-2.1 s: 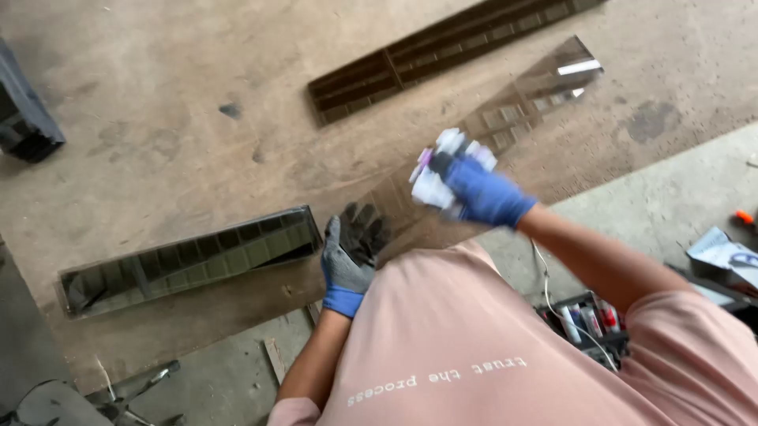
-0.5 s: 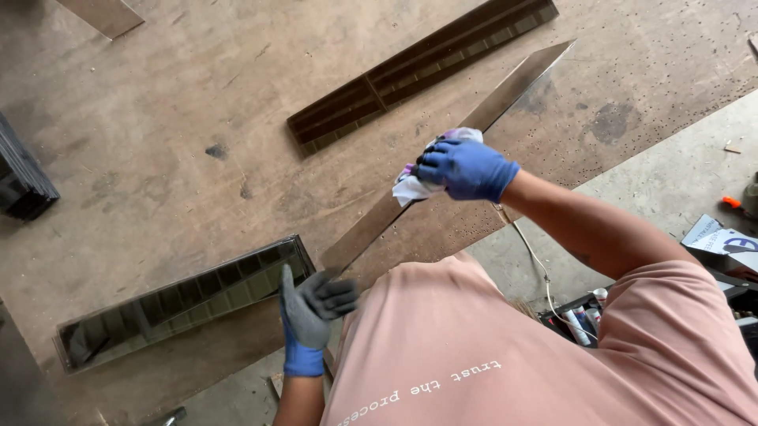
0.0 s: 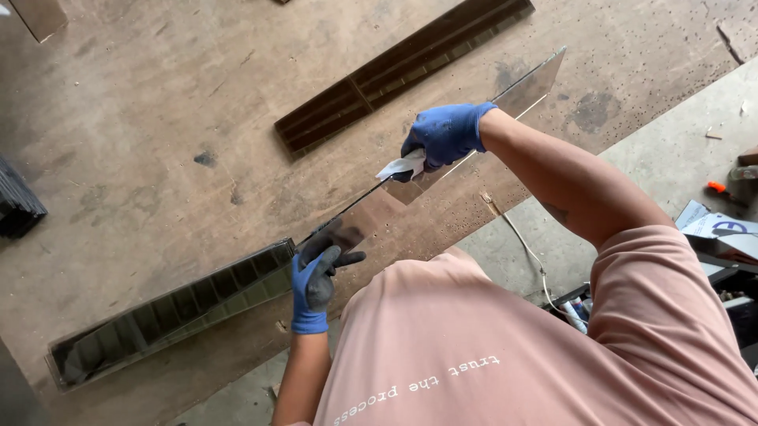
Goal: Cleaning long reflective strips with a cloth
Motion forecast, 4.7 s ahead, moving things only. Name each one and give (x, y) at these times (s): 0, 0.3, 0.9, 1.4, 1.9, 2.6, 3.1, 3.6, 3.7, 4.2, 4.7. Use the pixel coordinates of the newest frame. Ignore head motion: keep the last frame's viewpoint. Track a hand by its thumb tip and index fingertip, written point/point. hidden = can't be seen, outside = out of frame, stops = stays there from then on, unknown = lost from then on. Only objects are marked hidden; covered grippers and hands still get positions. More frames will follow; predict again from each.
white and purple cloth: (403, 167) (428, 69) (417, 156) (451, 138) (517, 85) (492, 78) (483, 87) (488, 81) (496, 63) (504, 88) (306, 243)
long tinted glass strip: (438, 166) (418, 181) (428, 185) (428, 187) (422, 189) (413, 182) (410, 185) (413, 184) (411, 182) (412, 180) (444, 159)
left hand: (339, 245)/(342, 225) (326, 280)/(331, 259) (342, 271)/(352, 276) (354, 278)/(305, 254) (296, 250)/(335, 243) (297, 248)/(334, 240) (293, 252)/(326, 242) (291, 258)/(331, 249) (291, 250)/(331, 243) (316, 243)/(330, 229) (276, 265)/(311, 247)
right hand: (426, 178)/(421, 163) (424, 81)/(423, 65) (425, 175)/(415, 148) (446, 123)/(435, 134) (494, 102)/(521, 67) (475, 95)/(490, 63) (466, 107)/(476, 68) (478, 96)/(483, 64) (477, 70)/(495, 47) (482, 112)/(503, 82) (308, 279)/(298, 252)

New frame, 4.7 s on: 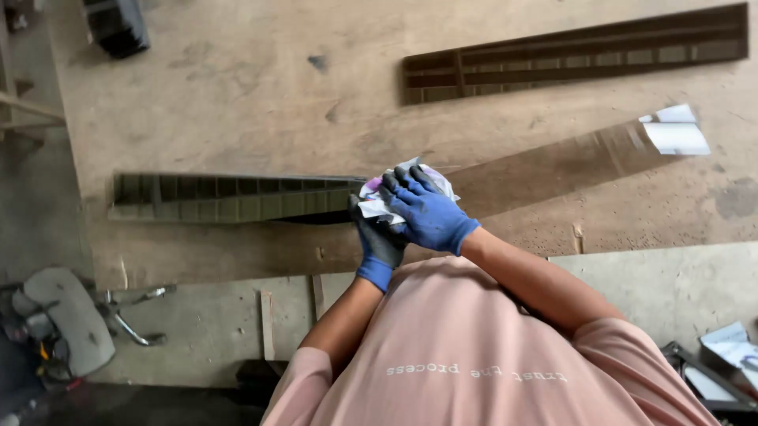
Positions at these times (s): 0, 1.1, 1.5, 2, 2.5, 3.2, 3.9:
white and purple cloth: (397, 193) (625, 104) (623, 63) (634, 96) (593, 183) (380, 234) (390, 241)
long tinted glass strip: (539, 169) (552, 93) (558, 55) (559, 62) (548, 61) stops
long tinted glass strip: (237, 198) (237, 198) (237, 198) (237, 198) (237, 198) (249, 196) (256, 191)
left hand: (356, 200)/(392, 198) (406, 75)/(421, 92) (418, 36)/(435, 57) (419, 39)/(426, 61) (303, 43)/(306, 34) (146, 179)/(134, 177) (185, 227)/(194, 217)
right hand: (383, 228)/(384, 198) (697, 75)/(651, 73) (692, 50)/(652, 46) (690, 58)/(672, 67) (639, 167)/(593, 154) (352, 204)/(380, 215) (389, 215)/(380, 216)

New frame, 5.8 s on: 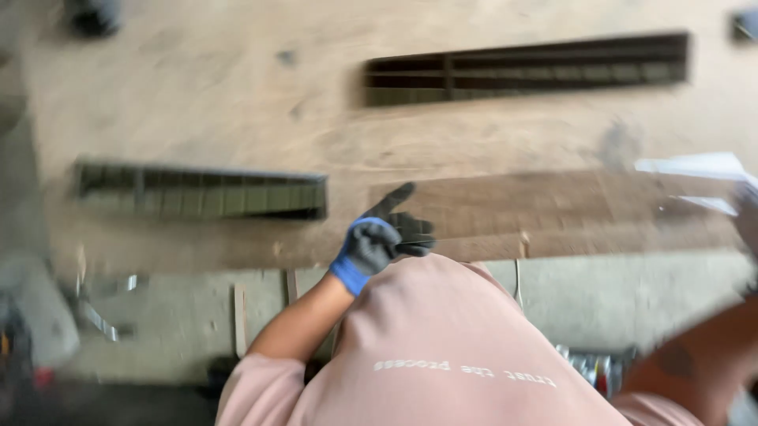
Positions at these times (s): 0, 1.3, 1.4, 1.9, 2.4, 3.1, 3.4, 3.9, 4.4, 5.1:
white and purple cloth: hidden (491, 181) (412, 202) (471, 190) (500, 185) (614, 167) (612, 172) (620, 155) (377, 209) (334, 211)
long tinted glass strip: (563, 213) (511, 197) (520, 193) (513, 193) (504, 196) (499, 194) (500, 197) (500, 191) (482, 195) (441, 199)
left hand: (385, 231)/(401, 215) (352, 177)/(392, 190) (355, 173)/(391, 188) (357, 183)/(385, 190) (355, 187)/(383, 193) (350, 185)/(377, 193) (351, 183)/(378, 192) (348, 181)/(371, 190) (325, 202)/(342, 193) (298, 204)/(350, 190)

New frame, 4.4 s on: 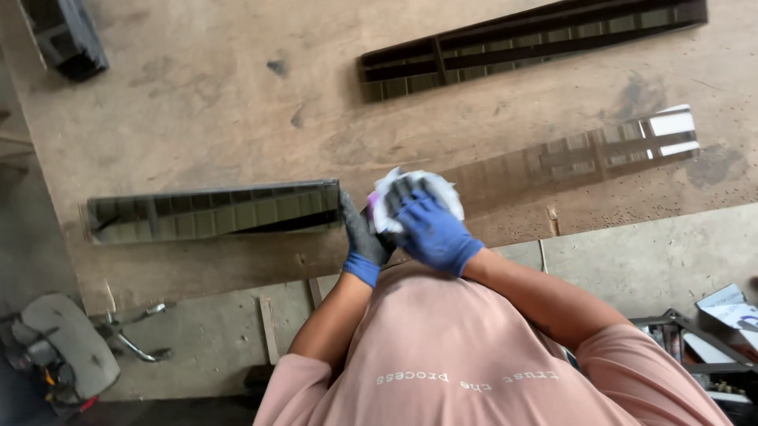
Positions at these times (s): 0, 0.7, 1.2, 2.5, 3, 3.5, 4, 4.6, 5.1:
white and purple cloth: (410, 201) (366, 210) (394, 236) (516, 177) (529, 173) (430, 201) (513, 179) (679, 86) (586, 114)
long tinted glass strip: (527, 172) (484, 181) (500, 176) (546, 169) (569, 166) (551, 172) (555, 169) (525, 147) (530, 144)
left hand: (358, 202)/(370, 190) (326, 207)/(376, 185) (323, 191)/(391, 176) (366, 206)/(392, 197) (427, 239)/(433, 208) (418, 207)/(425, 208) (418, 223)/(425, 205) (376, 204)/(379, 202) (377, 193)/(392, 194)
right hand: (391, 238)/(394, 207) (362, 246)/(356, 218) (392, 266)/(383, 241) (506, 195)/(498, 173) (539, 183)/(529, 165) (432, 211)/(433, 195) (505, 188)/(514, 162) (674, 98)/(678, 71) (584, 112)/(612, 74)

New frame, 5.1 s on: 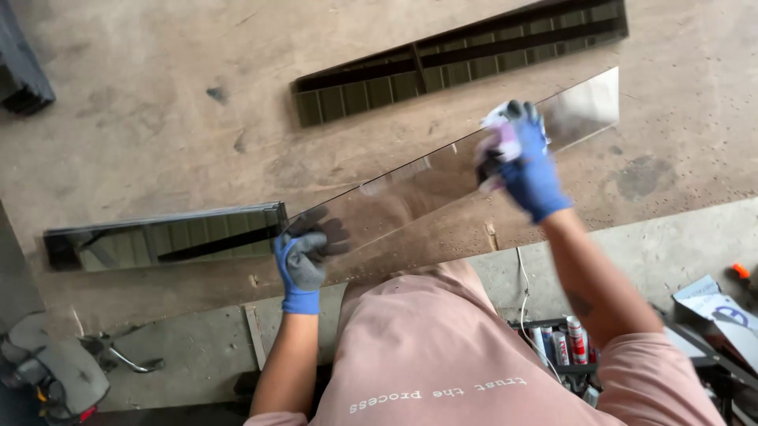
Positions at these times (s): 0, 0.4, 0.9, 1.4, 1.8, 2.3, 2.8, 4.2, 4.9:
white and purple cloth: (500, 144) (341, 242) (293, 260) (479, 164) (433, 171) (453, 169) (551, 124) (557, 111) (535, 141)
long tinted glass strip: (452, 173) (460, 176) (470, 162) (466, 165) (467, 158) (443, 173) (434, 180) stops
left hand: (304, 227)/(322, 226) (266, 225)/(305, 203) (270, 224)/(306, 201) (276, 207)/(326, 201) (297, 210)/(323, 210) (299, 223)/(322, 224) (299, 231)/(323, 232) (300, 216)/(318, 224) (292, 213)/(314, 220)
right hand: (499, 141)/(518, 107) (318, 275)/(316, 249) (273, 295)/(274, 257) (451, 164)/(467, 148) (426, 174)/(417, 161) (435, 188)/(443, 145) (523, 126)/(558, 99) (523, 117)/(545, 82) (511, 136)/(545, 111)

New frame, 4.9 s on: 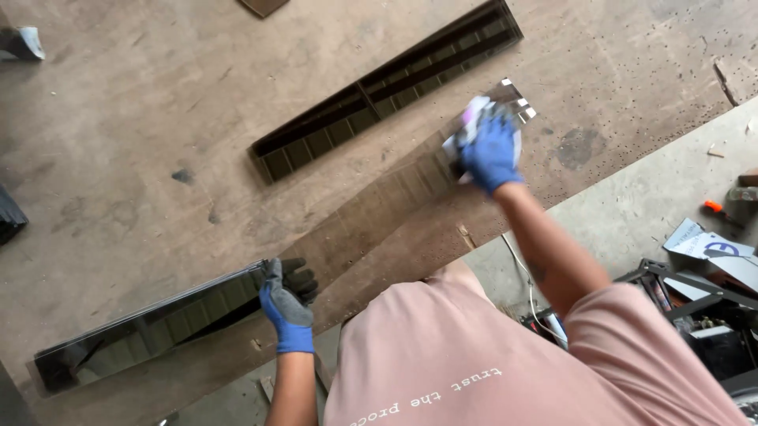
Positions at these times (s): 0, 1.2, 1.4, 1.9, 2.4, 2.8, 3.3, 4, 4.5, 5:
white and purple cloth: (481, 135) (439, 189) (436, 160) (427, 103) (457, 152) (411, 215) (282, 311) (322, 292) (318, 284) (462, 204)
long tinted glass strip: (403, 192) (413, 163) (395, 131) (383, 103) (399, 85) stops
long tinted glass strip: (154, 328) (154, 328) (154, 328) (154, 328) (154, 328) (154, 328) (181, 314) (190, 305) (191, 303) (306, 262)
left hand: (279, 259)/(301, 260) (265, 229)/(288, 228) (245, 199)/(267, 201) (238, 149)/(260, 157) (226, 141)/(243, 154) (70, 263)/(74, 250) (53, 356)/(43, 365) (43, 334)/(37, 334) (7, 344)/(24, 339) (153, 353)/(166, 323)
right hand: (459, 136)/(482, 107) (461, 157)/(439, 154) (460, 123)/(434, 124) (442, 58)/(421, 72) (455, 109)/(446, 124) (395, 184)/(390, 205) (239, 304)/(279, 296) (293, 281)/(301, 276) (296, 266)/(297, 269) (432, 178)/(435, 187)

